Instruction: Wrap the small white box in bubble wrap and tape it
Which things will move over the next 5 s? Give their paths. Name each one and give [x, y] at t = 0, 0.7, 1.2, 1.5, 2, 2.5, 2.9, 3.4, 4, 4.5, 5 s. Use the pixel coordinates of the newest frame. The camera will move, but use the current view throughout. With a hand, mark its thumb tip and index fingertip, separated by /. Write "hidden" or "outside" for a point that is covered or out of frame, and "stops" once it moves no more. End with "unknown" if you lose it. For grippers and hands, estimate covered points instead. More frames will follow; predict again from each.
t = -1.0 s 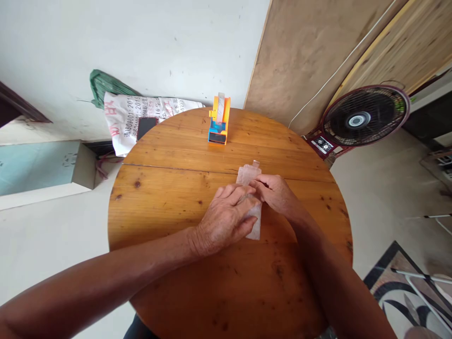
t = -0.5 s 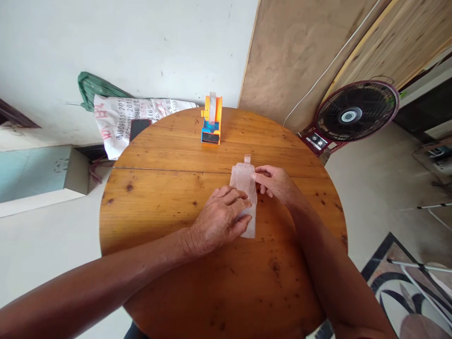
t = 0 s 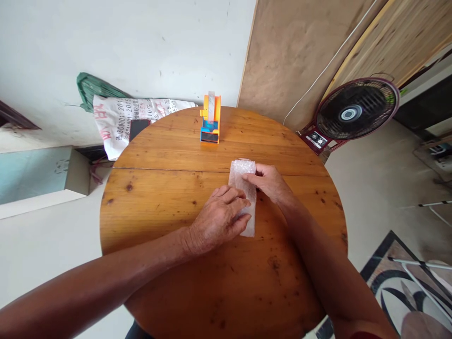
sheet of bubble wrap with tape tab: [244, 193] [240, 192] [241, 191] [242, 190] [242, 189] [244, 192] [246, 195] [244, 206] [246, 216] [245, 221] [242, 231]
left hand: [247, 213]/[250, 205] [247, 213]/[246, 208] [247, 213]/[247, 207] [247, 213]/[248, 206] [244, 213]/[246, 204] [242, 211]/[244, 202] [241, 209]/[228, 196] [242, 208]/[234, 200] [237, 209]/[236, 204] [231, 212]/[235, 210] [224, 235]/[243, 212]
right hand: [242, 176]/[244, 177] [241, 173]/[248, 179] [243, 173]/[241, 170] [244, 172]/[240, 168] [243, 170]/[240, 165] [248, 180]/[245, 173] [256, 185]/[253, 176] [253, 201]/[251, 195] [255, 222]/[252, 218] [254, 229]/[248, 226] [251, 242]/[242, 232]

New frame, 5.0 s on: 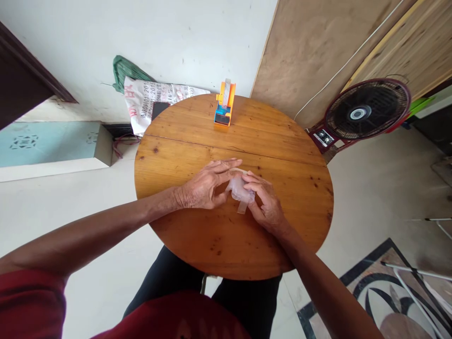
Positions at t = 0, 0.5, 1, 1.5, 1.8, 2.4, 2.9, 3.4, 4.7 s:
sheet of bubble wrap with tape tab: [241, 189] [238, 190] [245, 183] [245, 168] [243, 170] stops
small white box with red print: hidden hidden hidden [244, 176] [241, 179] [237, 182] [238, 180] [238, 181] [238, 177]
left hand: [227, 192]/[243, 175] [227, 194]/[241, 182] [238, 184]/[244, 176] [253, 162]/[253, 165] [250, 158]/[253, 167] [246, 165]/[247, 166] [245, 163]/[244, 164] [249, 164]/[250, 163] [248, 160]/[246, 161]
right hand: [247, 199]/[241, 188] [248, 202]/[239, 190] [248, 195]/[246, 177] [250, 174]/[252, 157] [246, 176]/[251, 157] [238, 182]/[250, 155] [243, 180]/[250, 167] [240, 180]/[243, 166] [242, 180]/[245, 165]

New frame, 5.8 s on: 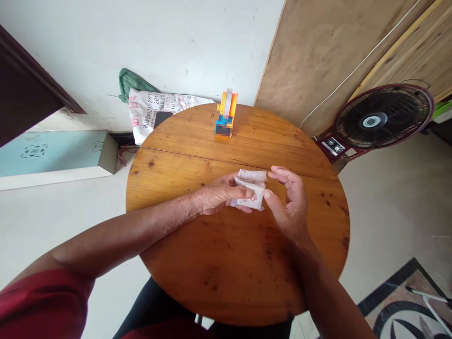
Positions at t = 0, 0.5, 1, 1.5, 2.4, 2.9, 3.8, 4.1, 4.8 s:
sheet of bubble wrap with tape tab: [249, 189] [253, 199] [251, 199] [245, 193] [245, 189] [247, 192] [251, 192] [253, 191] [246, 190]
small white box with red print: [248, 197] [251, 207] [249, 206] [245, 199] [246, 188] [248, 193] [251, 192] [254, 191] [248, 189]
left hand: [258, 195]/[261, 185] [262, 212]/[261, 195] [261, 212]/[261, 192] [257, 201]/[254, 184] [246, 182]/[251, 177] [247, 187]/[255, 179] [248, 193]/[256, 189] [248, 196]/[256, 184] [244, 201]/[253, 166]
right hand: [266, 192]/[274, 174] [274, 188]/[273, 183] [271, 192]/[268, 194] [260, 198]/[253, 201] [261, 210]/[259, 208] [248, 205]/[263, 176] [250, 199]/[255, 177] [250, 201]/[254, 178] [250, 201]/[257, 173]

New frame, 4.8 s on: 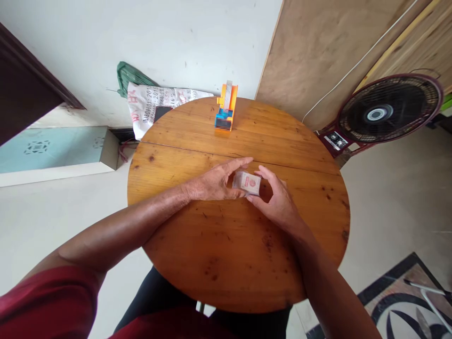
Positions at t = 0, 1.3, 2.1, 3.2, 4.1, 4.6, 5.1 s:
left hand: [244, 195]/[253, 160] [245, 196]/[251, 183] [244, 193]/[249, 184] [247, 182]/[248, 163] [249, 181]/[248, 174] [250, 182]/[252, 176] [249, 181]/[251, 178]
right hand: [250, 195]/[257, 167] [253, 196]/[256, 170] [253, 196]/[256, 170] [252, 196]/[254, 171] [258, 190]/[256, 183] [255, 183]/[250, 184] [257, 184]/[250, 185]

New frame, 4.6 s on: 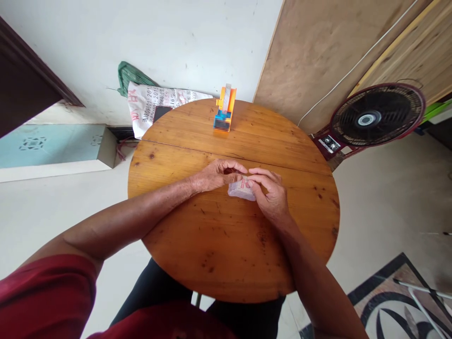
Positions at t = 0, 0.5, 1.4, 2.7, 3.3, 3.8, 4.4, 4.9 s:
sheet of bubble wrap with tape tab: [242, 189] [241, 188] [241, 188] [241, 187] [242, 186] [241, 186] [244, 186] [253, 192]
small white box with red print: [244, 186] [243, 187] [243, 187] [243, 186] [245, 185] [243, 185] [246, 188] [242, 197]
left hand: [246, 179]/[248, 174] [245, 179]/[247, 176] [247, 178]/[249, 181] [246, 178]/[248, 182] [231, 173]/[239, 164] [228, 177]/[241, 166] [241, 190]/[246, 162] unknown
right hand: [251, 181]/[246, 182] [252, 182]/[246, 183] [252, 183]/[247, 184] [250, 195]/[250, 174] [257, 188]/[255, 183] [250, 185]/[248, 182] [259, 179]/[254, 182] [284, 170]/[280, 172]

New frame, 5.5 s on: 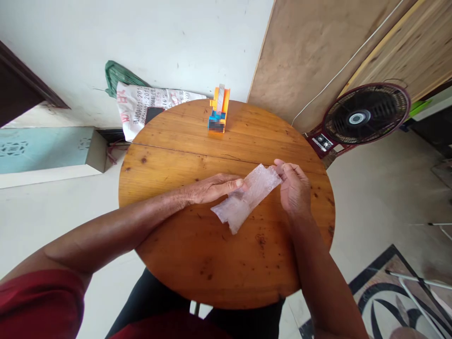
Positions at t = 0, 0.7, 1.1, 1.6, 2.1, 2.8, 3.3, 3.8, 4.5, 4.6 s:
sheet of bubble wrap with tape tab: [247, 196] [251, 178] [251, 180] [250, 179] [249, 175] [252, 179] [245, 177] [243, 174] [237, 172] [235, 173]
small white box with red print: [235, 213] [251, 194] [251, 194] [249, 195] [249, 195] [246, 195] [238, 189] stops
left hand: [243, 184]/[247, 193] [240, 176]/[245, 170] [240, 177]/[246, 173] [230, 160]/[229, 162] [234, 156]/[228, 167] [237, 195]/[245, 182] [228, 160]/[215, 166] unknown
right hand: [284, 165]/[281, 168] [257, 178]/[259, 170] [264, 174]/[262, 177] [267, 171]/[266, 177] [269, 171]/[268, 180] [273, 167]/[273, 174] [277, 168]/[278, 174] [271, 168]/[270, 170] [280, 180]/[278, 177] [270, 195]/[270, 188]

